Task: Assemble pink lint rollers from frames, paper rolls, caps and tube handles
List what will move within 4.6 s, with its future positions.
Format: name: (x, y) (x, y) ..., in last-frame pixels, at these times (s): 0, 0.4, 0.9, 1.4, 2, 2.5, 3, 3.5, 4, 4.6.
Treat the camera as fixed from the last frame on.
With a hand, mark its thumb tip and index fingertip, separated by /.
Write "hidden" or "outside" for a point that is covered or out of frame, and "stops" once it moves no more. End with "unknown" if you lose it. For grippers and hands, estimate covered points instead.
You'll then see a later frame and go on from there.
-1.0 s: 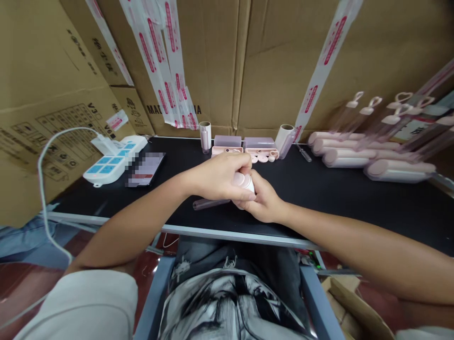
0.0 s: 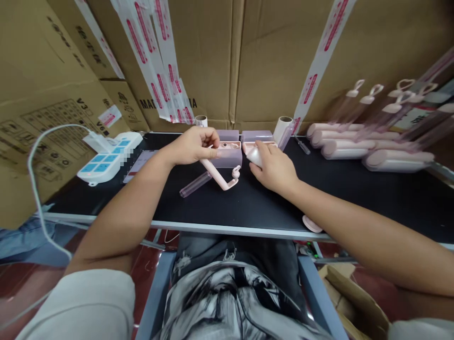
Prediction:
pink lint roller frame: (216, 175) (216, 170) (217, 167) (208, 159) (219, 181) (247, 169) (255, 168) (260, 161) (252, 165) (247, 174)
clear purple tube handle: (196, 184) (198, 182) (200, 180) (191, 176) (194, 191) hidden hidden hidden hidden hidden
white paper roll: (255, 156) (254, 154) (263, 161) stops
round pink end cap: (312, 224) (312, 224) (312, 224) (275, 207) (223, 190) stops
left hand: (222, 159)/(215, 150) (224, 152)/(213, 145) (224, 150)/(211, 142) (215, 136)/(201, 129) (235, 155)/(221, 147) (240, 167)/(242, 171) (252, 184)/(242, 172) (265, 173)/(241, 165) unknown
right hand: (252, 164)/(254, 146) (254, 161)/(253, 146) (282, 132)/(285, 124) (274, 209)/(271, 207) (227, 176)/(231, 178) (241, 170)/(234, 167) (249, 170)/(239, 171) (251, 166)/(242, 161) (247, 166)/(238, 162) (245, 167)/(230, 171)

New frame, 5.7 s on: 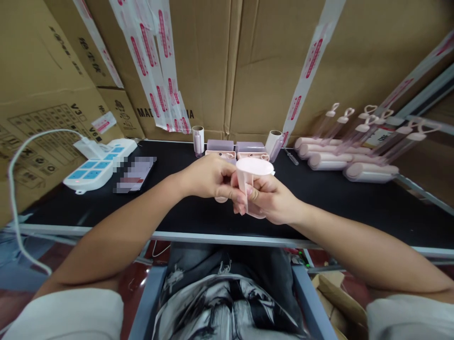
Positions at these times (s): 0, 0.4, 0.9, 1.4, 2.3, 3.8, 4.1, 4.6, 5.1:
pink lint roller frame: (248, 183) (237, 192) (227, 171) (216, 176) (221, 177) (219, 175) (219, 174) (219, 173) (217, 169)
small screwdriver with clear handle: (292, 157) (292, 157) (306, 145) (322, 132) (253, 181) (253, 173) stops
left hand: (250, 206)/(235, 193) (232, 206)/(232, 199) (225, 177)/(227, 178) (219, 173)/(220, 177) (239, 153)/(227, 177) (234, 154)/(232, 175) (233, 156)/(231, 175) (232, 153)/(234, 175) (230, 150)/(231, 159)

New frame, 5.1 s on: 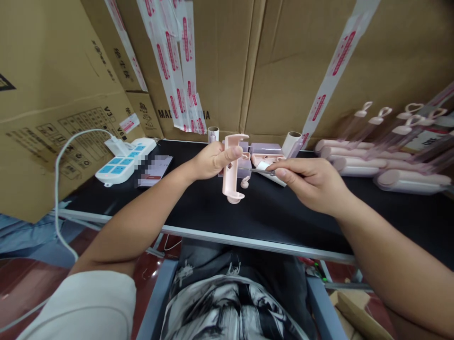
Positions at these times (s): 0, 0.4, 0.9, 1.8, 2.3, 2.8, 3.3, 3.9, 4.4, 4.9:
pink lint roller frame: (231, 169) (232, 170) (234, 173) (234, 176) (233, 176) (234, 175) (235, 170) (246, 157) (245, 158) (240, 160)
small screwdriver with clear handle: (270, 172) (271, 172) (267, 175) (267, 176) (267, 176) (265, 175) (270, 171) (274, 170) (267, 176) (262, 178)
left hand: (246, 151)/(246, 159) (246, 151)/(245, 165) (249, 158)/(248, 175) (248, 161)/(245, 178) (248, 155)/(244, 175) (248, 163)/(236, 178) (240, 150)/(246, 160) (243, 170)/(247, 154) (245, 174)/(250, 157) (245, 174)/(243, 160)
right hand: (274, 173)/(264, 174) (276, 173)/(266, 174) (271, 175)/(262, 179) (271, 176)/(262, 180) (271, 176)/(262, 181) (267, 177)/(262, 180) (273, 169)/(264, 175) (276, 173)/(275, 180) (273, 181)/(253, 171) (267, 183)/(249, 171)

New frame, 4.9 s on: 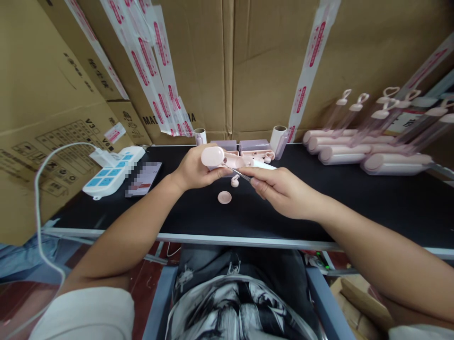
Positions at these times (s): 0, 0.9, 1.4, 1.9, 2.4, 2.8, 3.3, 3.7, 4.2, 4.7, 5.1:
pink lint roller frame: (226, 161) (232, 177) (234, 183) (234, 180) (238, 186) (238, 179) (240, 177) (233, 173) stops
small screwdriver with clear handle: (247, 178) (247, 182) (243, 190) (241, 185) hidden hidden hidden (248, 177) (244, 183) hidden hidden
left hand: (231, 175)/(229, 160) (237, 192)/(236, 183) (240, 201)/(233, 196) (240, 200)/(233, 194) (239, 202)/(231, 195) (238, 192)/(231, 191) (239, 190)/(232, 188) (238, 188)/(242, 176) (238, 187)/(237, 182) (237, 182)/(231, 182) (237, 183)/(228, 183)
right hand: (251, 182)/(235, 172) (248, 183)/(244, 180) (241, 190)/(247, 199) (240, 188)/(243, 195) (240, 190)/(242, 193) (242, 185)/(243, 187) (244, 184)/(245, 187) (253, 181)/(251, 186) (251, 187)/(239, 180) (248, 185)/(234, 174) (245, 185)/(234, 177)

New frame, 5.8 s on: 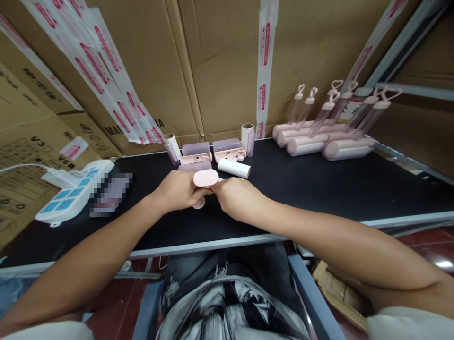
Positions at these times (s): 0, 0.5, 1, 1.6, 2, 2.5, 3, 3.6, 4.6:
pink lint roller frame: (208, 180) (205, 180) (205, 178) (204, 178) (216, 169) (227, 149) (222, 160) (240, 140) hidden
clear purple tube handle: hidden hidden hidden hidden hidden (162, 155) (171, 159) (172, 160) hidden
left hand: (208, 190)/(201, 188) (208, 188)/(205, 181) (205, 184)/(199, 182) (210, 190)/(214, 187) (208, 188)/(200, 194) (161, 144)/(158, 142) (171, 154)/(165, 149) (174, 156)/(168, 148) (186, 164)/(187, 153)
right hand: (219, 193)/(210, 189) (218, 191)/(212, 191) (217, 194)/(209, 190) (213, 194)/(212, 172) (210, 198)/(219, 185) (217, 172)/(226, 161) (219, 178)/(222, 168) (238, 158)/(243, 149) unknown

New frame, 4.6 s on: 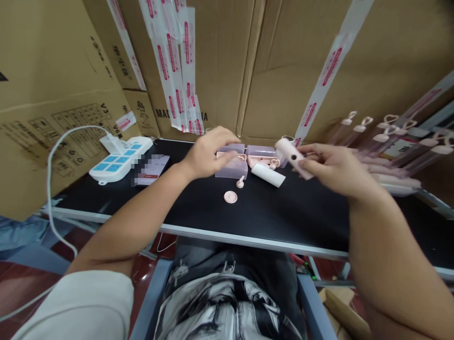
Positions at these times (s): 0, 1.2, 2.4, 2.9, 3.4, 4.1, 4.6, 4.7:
white paper roll: (268, 175) (282, 156) (263, 172) (247, 154) (205, 158) (206, 157) stops
small screwdriver with clear handle: hidden hidden hidden (286, 194) (320, 181) (310, 181) (310, 179) hidden
left hand: (236, 156)/(238, 147) (227, 201)/(221, 199) (232, 182)/(219, 180) (243, 150)/(241, 134) (210, 154)/(205, 146) (212, 158)/(200, 136) (231, 200)/(232, 195) (227, 201)/(225, 201)

